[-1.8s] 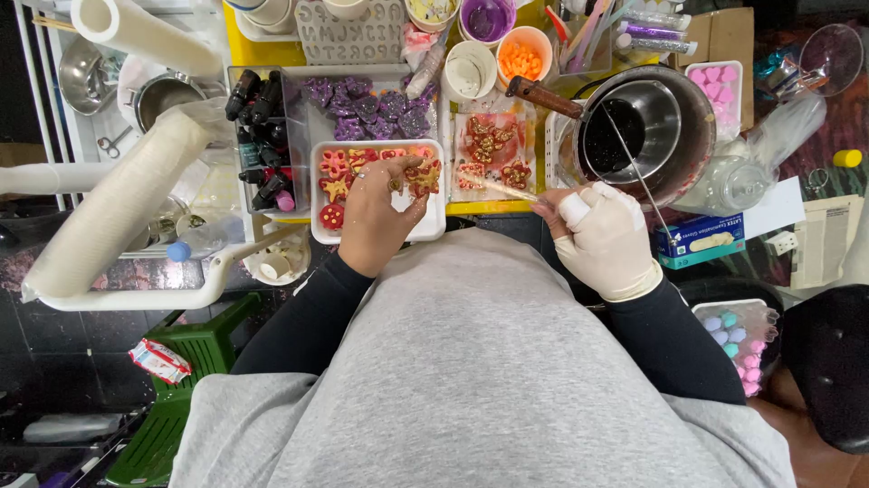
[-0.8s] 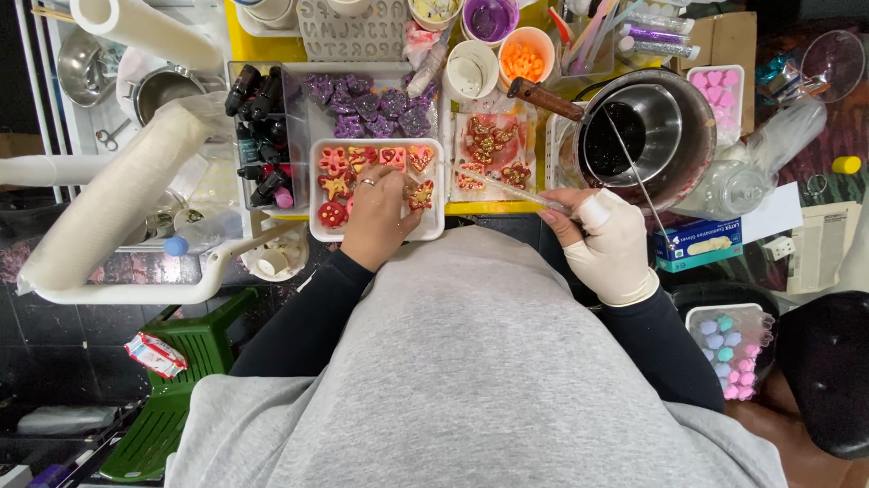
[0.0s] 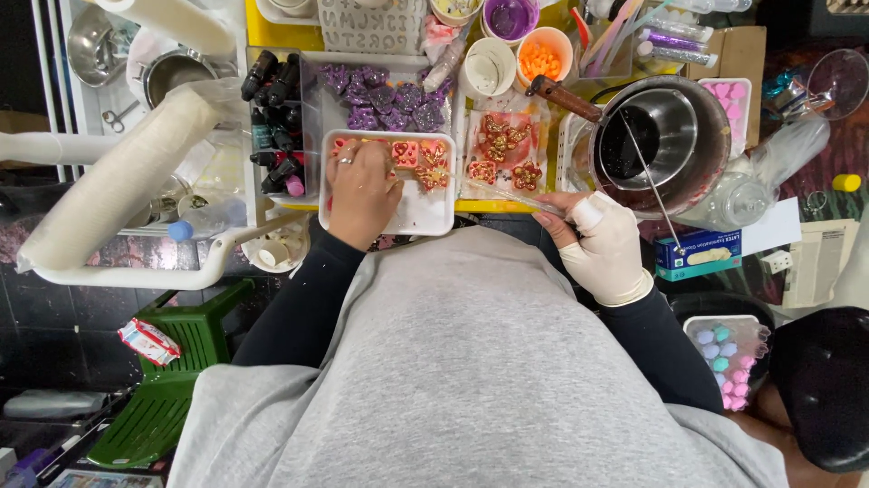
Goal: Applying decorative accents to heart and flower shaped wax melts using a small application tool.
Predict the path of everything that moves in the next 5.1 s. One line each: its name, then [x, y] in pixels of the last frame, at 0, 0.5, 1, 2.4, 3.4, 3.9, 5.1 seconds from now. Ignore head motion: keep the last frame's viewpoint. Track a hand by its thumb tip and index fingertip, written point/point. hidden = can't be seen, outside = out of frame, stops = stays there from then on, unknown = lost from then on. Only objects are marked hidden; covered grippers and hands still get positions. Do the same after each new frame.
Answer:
thin clear applicator stick: [513, 195] [520, 204] [517, 195] [526, 177] [532, 180] [526, 189] [515, 195]
square pink wax melt with hearts: [405, 153] [410, 156] [401, 152] [445, 179] [409, 167] [414, 154] [414, 154]
left hand: [397, 182]/[387, 152] [397, 167]/[393, 143] [398, 172]/[383, 141] [440, 205]/[403, 187] [396, 185]/[389, 154] [400, 167]/[390, 147] [385, 159]/[371, 146]
right hand: [537, 217]/[545, 203] [537, 223]/[549, 207] [538, 217]/[547, 201] [562, 201]/[572, 186] [569, 199]/[577, 185] [561, 207]/[570, 194] [551, 213]/[558, 195]

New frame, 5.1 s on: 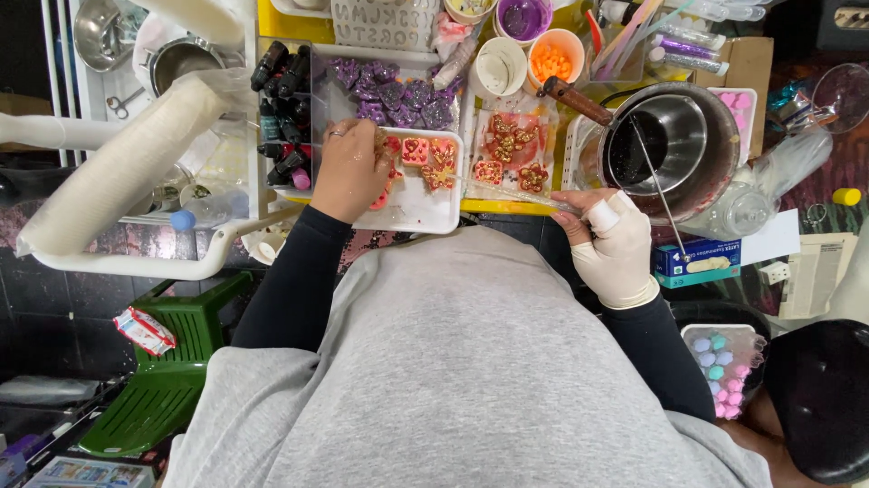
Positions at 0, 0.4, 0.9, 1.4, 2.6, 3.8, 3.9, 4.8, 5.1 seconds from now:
thin clear applicator stick: [516, 194] [511, 193] [511, 196] [516, 195] [526, 194] [528, 186] [521, 192] [496, 199] [497, 197]
red star-shaped wax melt: hidden [390, 178] [390, 178] [388, 177] [443, 176] [464, 188] [457, 190] [448, 181] [455, 181]
left hand: [386, 154]/[373, 140] [397, 186]/[370, 152] [392, 186]/[373, 158] [392, 191]/[376, 164] [441, 198]/[409, 193] [456, 206]/[435, 195] [450, 208]/[434, 194] [438, 201]/[433, 191] [443, 199]/[442, 189]
right hand: [551, 213]/[559, 196] [543, 214]/[550, 198] [541, 215]/[549, 199] [546, 212]/[552, 199] [567, 221]/[575, 206] [598, 199]/[598, 182] [592, 201]/[590, 188] [569, 207]/[553, 191] [546, 201]/[541, 189]

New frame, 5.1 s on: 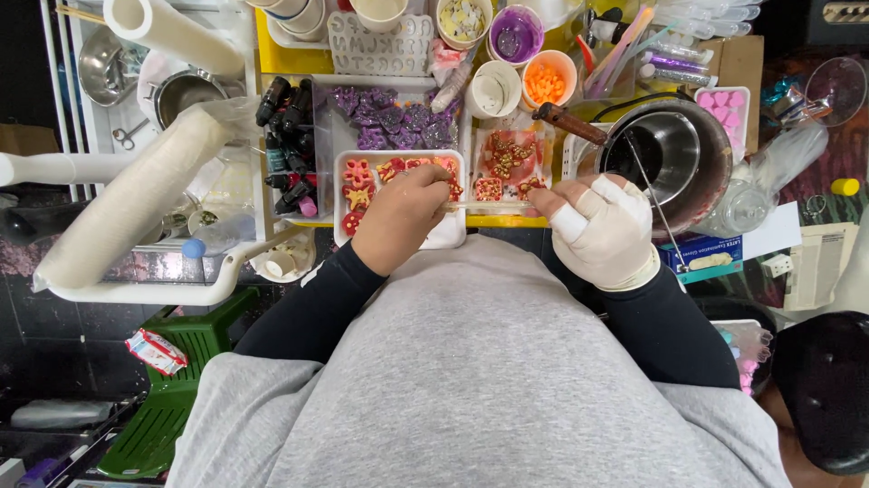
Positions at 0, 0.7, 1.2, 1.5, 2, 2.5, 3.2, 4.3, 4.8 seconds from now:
thin clear applicator stick: [492, 205] [488, 201] [499, 198] [501, 192] [488, 196] [487, 188] [473, 185] [478, 189] [482, 181]
red star-shaped wax melt: [452, 191] [451, 188] [442, 183] [430, 178] [419, 188] [411, 185] [404, 184] [408, 180] [416, 181]
left hand: [442, 209]/[440, 200] [443, 208]/[434, 201] [436, 203]/[424, 198] [421, 204]/[403, 200] [415, 206]/[394, 204] [410, 205]/[388, 205] [401, 204]/[381, 203] [407, 196]/[377, 203] [409, 197]/[382, 206]
right hand: [539, 206]/[533, 194] [536, 208]/[525, 182] [570, 204]/[554, 183] [577, 208]/[556, 184] [552, 206]/[532, 189] [546, 197]/[529, 183] [525, 199]/[522, 181] [530, 200]/[522, 188] [525, 194]/[524, 183]

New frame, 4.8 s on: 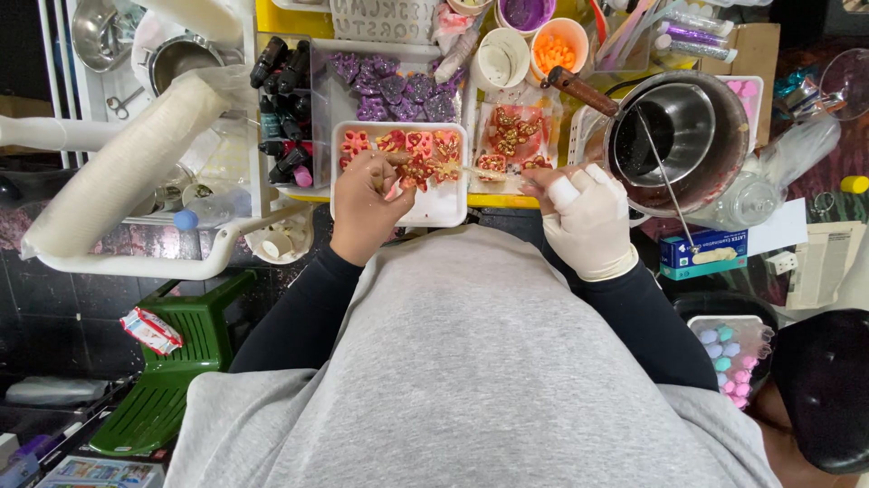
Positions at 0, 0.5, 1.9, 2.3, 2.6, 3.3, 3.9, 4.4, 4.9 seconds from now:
thin clear applicator stick: [486, 172] [476, 170] [478, 178] [474, 175] [472, 174] [471, 179] [468, 175] [470, 183] [474, 188]
right hand: [530, 187]/[530, 176] [520, 190]/[518, 174] [528, 189]/[522, 180] [529, 189]/[523, 179] [518, 191]/[518, 178] [522, 195]/[522, 187] [519, 198]/[515, 180] [525, 201]/[518, 186] [517, 205]/[514, 194]

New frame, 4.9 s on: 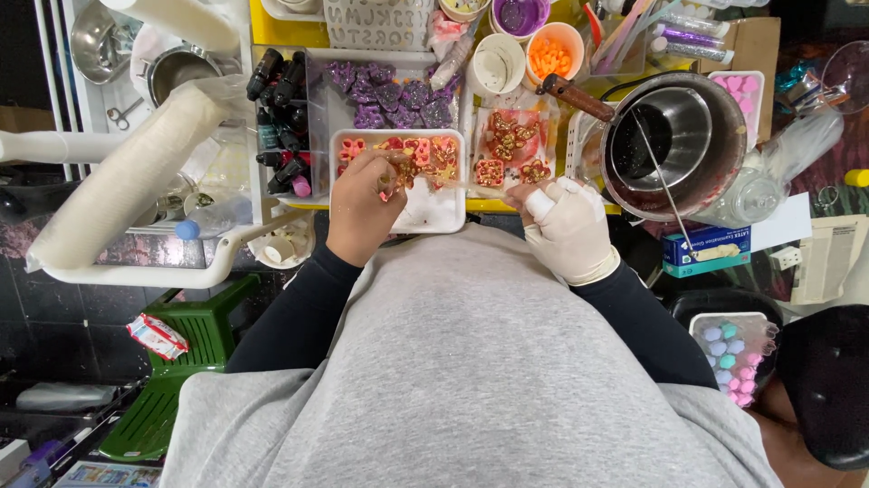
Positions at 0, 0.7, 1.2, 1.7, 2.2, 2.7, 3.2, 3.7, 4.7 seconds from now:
thin clear applicator stick: [472, 190] [468, 187] [478, 182] [472, 179] [475, 192] [475, 195] [472, 198] [463, 192] [485, 177]
red star-shaped wax melt: [403, 171] [403, 172] [406, 175] [408, 174] [408, 174] [408, 173] [405, 167] [405, 168] [439, 202]
left hand: [399, 192]/[385, 188] [399, 194]/[383, 189] [401, 197]/[386, 191] [403, 196]/[388, 188] [402, 195]/[389, 189] [404, 194]/[385, 188] [402, 183]/[375, 186] [405, 186]/[380, 186] [422, 210]/[404, 199]
right hand: [515, 206]/[512, 195] [518, 205]/[516, 189] [513, 203]/[517, 194] [515, 200]/[518, 194] [517, 205]/[517, 197] [520, 211]/[518, 196] [513, 215]/[516, 199] [502, 217]/[513, 199] [523, 204]/[536, 190]

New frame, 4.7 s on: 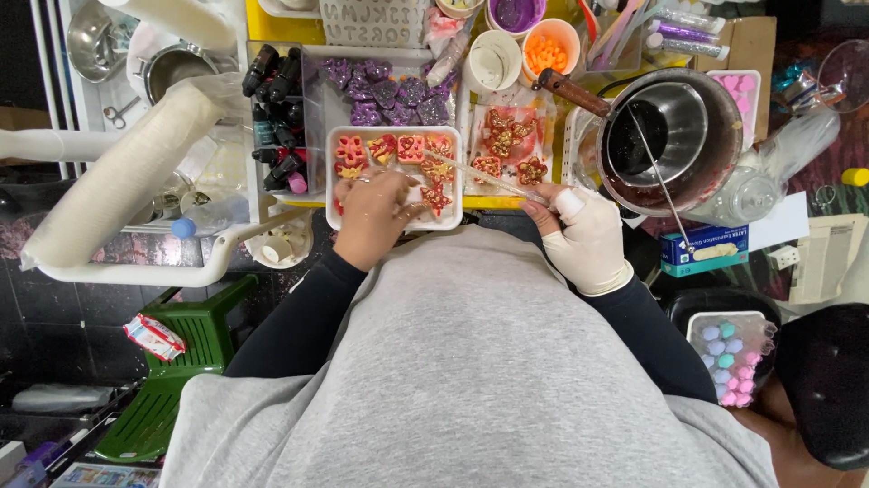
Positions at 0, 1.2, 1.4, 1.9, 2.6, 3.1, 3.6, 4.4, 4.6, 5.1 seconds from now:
thin clear applicator stick: [486, 178] [488, 186] [505, 181] [489, 135] [498, 121] [481, 141] [467, 137] [480, 169] [505, 174] [573, 188]
red and gold bell-shaped wax melt: [382, 148] [393, 155] [399, 165] [443, 196] [455, 205] [449, 198] [449, 197] [451, 203] stops
round pink wax melt: hidden hidden [389, 184] [389, 158] stops
left hand: [422, 209]/[404, 198] [398, 170]/[379, 150] [408, 183]/[386, 159] [460, 211]/[417, 203] [464, 232]/[431, 203] [458, 221]/[441, 179] [459, 221]/[444, 179] [460, 226]/[445, 185] [464, 230]/[431, 202] [460, 229]/[425, 208]
right hand: [524, 205]/[537, 191] [528, 215]/[538, 199] [528, 202]/[534, 195] [463, 196]/[467, 171] [468, 193]/[476, 179] [453, 227]/[466, 164] [447, 206]/[480, 142] [477, 195]/[487, 197] [464, 192]/[456, 198] [497, 208]/[501, 226]

